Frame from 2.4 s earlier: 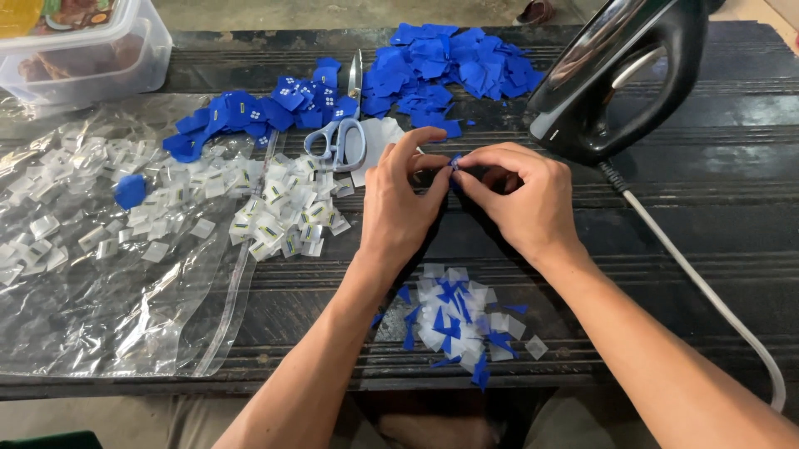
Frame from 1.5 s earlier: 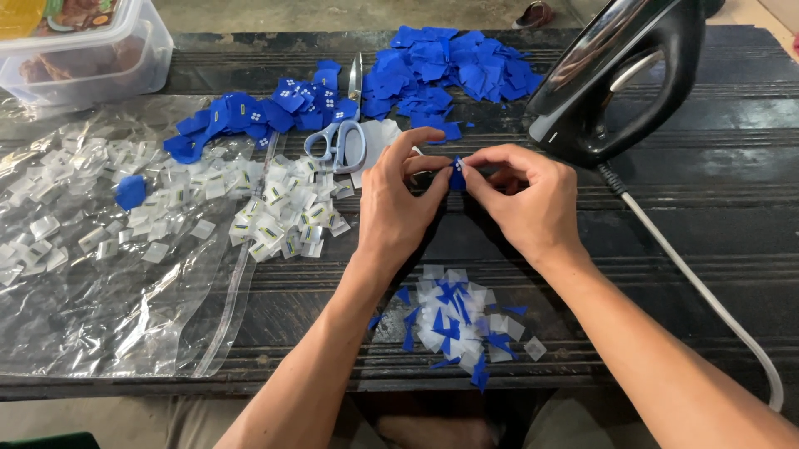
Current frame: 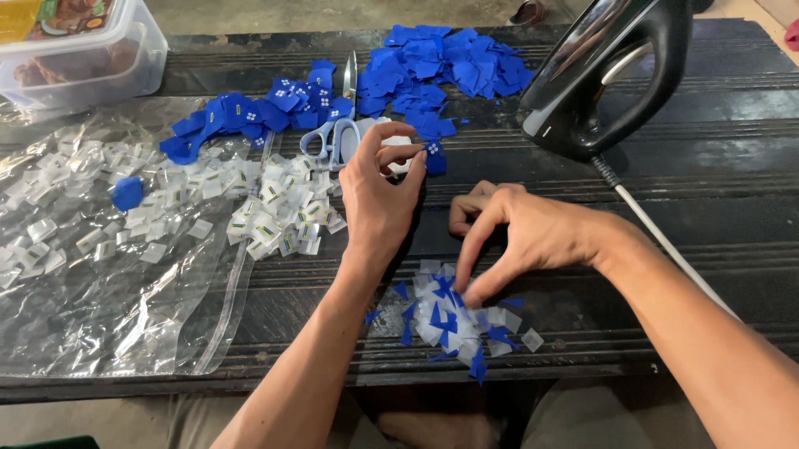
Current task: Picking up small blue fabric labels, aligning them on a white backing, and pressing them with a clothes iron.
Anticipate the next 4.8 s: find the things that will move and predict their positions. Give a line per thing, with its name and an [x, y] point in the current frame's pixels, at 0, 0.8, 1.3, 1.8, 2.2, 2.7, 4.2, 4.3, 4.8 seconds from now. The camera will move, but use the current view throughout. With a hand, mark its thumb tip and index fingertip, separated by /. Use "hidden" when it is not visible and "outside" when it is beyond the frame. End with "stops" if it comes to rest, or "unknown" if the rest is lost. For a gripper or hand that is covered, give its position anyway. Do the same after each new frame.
blue fabric label with white print: [434, 157] [348, 119] [299, 97] stops
blue fabric label: [443, 127] [443, 127] [443, 127] [443, 127] [447, 126] [450, 151] [441, 157] stops
left hand: [422, 159]/[414, 137] [323, 93]/[326, 82] [344, 103]/[348, 92] [419, 160]/[421, 151] [433, 166]/[437, 134] [420, 163]/[426, 127] [381, 168]/[430, 154] [390, 171]/[442, 156] [392, 182]/[443, 165]
right hand: [461, 304]/[449, 283] [450, 168]/[447, 162] [450, 170]/[447, 165] [445, 168]/[445, 129] [440, 170]/[457, 139] [457, 171]/[453, 151] [474, 155]/[462, 140] [473, 156]/[457, 139] [451, 258]/[431, 232]

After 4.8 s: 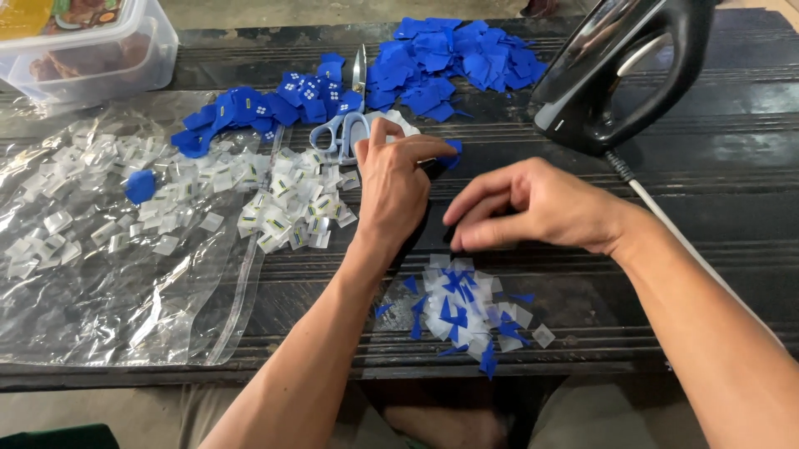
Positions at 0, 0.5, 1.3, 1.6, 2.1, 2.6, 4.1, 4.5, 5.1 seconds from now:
left hand: [402, 176]/[454, 159] [389, 159]/[406, 141] [418, 160]/[430, 157] [424, 159]/[431, 166] [434, 161]/[437, 171] [436, 161]/[438, 171] [281, 223]/[290, 196] [289, 190]/[298, 165] [333, 147]/[335, 117]
right hand: [462, 253]/[442, 227] [459, 159]/[458, 137] [460, 160]/[459, 149] [465, 156]/[462, 144] [470, 157]/[463, 146] stops

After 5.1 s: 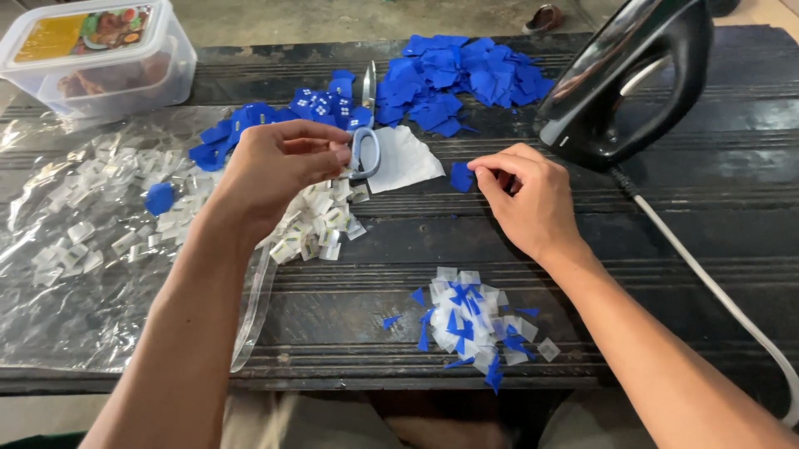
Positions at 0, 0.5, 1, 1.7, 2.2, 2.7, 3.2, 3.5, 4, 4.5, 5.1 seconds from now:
small clear transfer sticker: hidden hidden hidden [293, 194] [295, 190] [298, 190] [287, 196] [284, 169] [438, 170] [469, 147] [470, 163]
left hand: [344, 163]/[346, 135] [299, 196]/[296, 179] [297, 212]/[278, 187] [284, 201]/[289, 175] [285, 201]/[285, 170] [282, 208]/[287, 168] [278, 211]/[285, 156] [295, 179]/[274, 170] [441, 167]/[440, 151] [464, 155]/[466, 135] [463, 162]/[479, 149]
right hand: [481, 169]/[472, 166] [481, 170]/[472, 165] [480, 169]/[471, 166] [481, 169]/[472, 165] [479, 168]/[469, 171] [480, 168]/[469, 171] [480, 168]/[469, 171] [479, 168]/[468, 172] [462, 177]/[470, 171] [482, 155]/[473, 147] [471, 163]/[479, 160]

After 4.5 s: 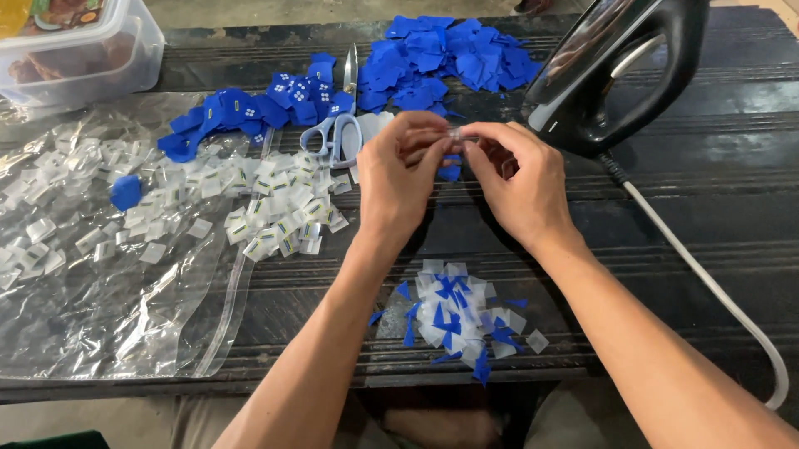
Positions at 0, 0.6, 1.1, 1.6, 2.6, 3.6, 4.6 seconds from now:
small clear transfer sticker: [454, 135] [456, 152] [456, 150] [460, 153] [449, 158] stops
left hand: [449, 143]/[451, 121] [448, 151]/[465, 137] [445, 152]/[452, 128] [451, 152]/[458, 140] [444, 173]/[437, 166] [443, 175]/[443, 170] [443, 172]/[444, 167]
right hand: [468, 143]/[459, 134] [457, 151]/[465, 148] [454, 160]/[460, 131] [452, 164]/[456, 139] [450, 163]/[452, 141] [457, 155]/[449, 142] [456, 157]/[450, 143]

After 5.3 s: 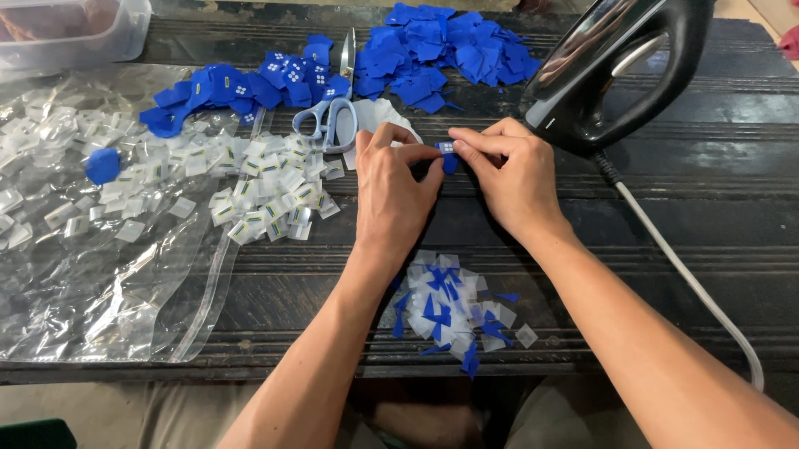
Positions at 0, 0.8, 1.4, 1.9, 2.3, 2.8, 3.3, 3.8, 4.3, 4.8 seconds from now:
white paper sheet: [377, 117] [391, 127] [447, 121] [451, 153] [450, 155] [449, 154] [451, 152] stops
black clothes iron: [617, 71] [617, 71] [617, 71] [617, 71] [617, 71] [617, 71] [617, 71] [617, 71] [614, 50] [568, 142]
left hand: [438, 162]/[439, 155] [395, 167]/[395, 131] [464, 166]/[484, 146] [457, 169]/[431, 142] [456, 173]/[429, 146] [442, 167]/[426, 141] [444, 168]/[429, 138] stops
right hand: [457, 143]/[451, 127] [478, 135]/[468, 125] [499, 107]/[472, 110] [475, 144]/[469, 139] [466, 151]/[468, 142] [462, 154]/[467, 144] [471, 147]/[470, 143] [617, 91]/[653, 124] [668, 36]/[650, 75] [549, 68]/[595, 91]

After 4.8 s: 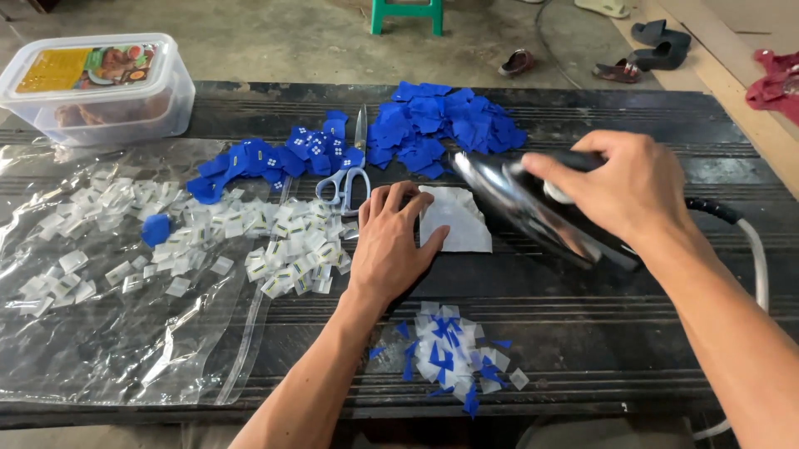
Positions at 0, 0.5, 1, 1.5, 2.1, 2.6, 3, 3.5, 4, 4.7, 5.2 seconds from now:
white paper sheet: [454, 220] [448, 219] [448, 218] [448, 218] [449, 217] [453, 217] [453, 218] [458, 216] [450, 204] [448, 188] [432, 184]
black clothes iron: [549, 206] [541, 228] [539, 226] [538, 228] [540, 228] [568, 146] [580, 128] stops
left hand: [445, 229]/[431, 201] [449, 232]/[430, 199] [449, 231]/[429, 200] [448, 231]/[429, 199] [448, 232]/[431, 199] [447, 231]/[430, 200] [448, 232]/[430, 201] [473, 254]/[451, 219] [442, 220]/[443, 221] [428, 200]/[430, 198] [405, 191]/[405, 188]
right hand: [526, 159]/[566, 171] [514, 196]/[550, 201] [511, 195]/[547, 194] [510, 198]/[545, 198] [510, 199]/[543, 202] [595, 102]/[617, 142] [627, 125]/[617, 149] [579, 194]/[601, 195] [483, 235]/[479, 230] [470, 241]/[456, 228] [470, 243]/[455, 228]

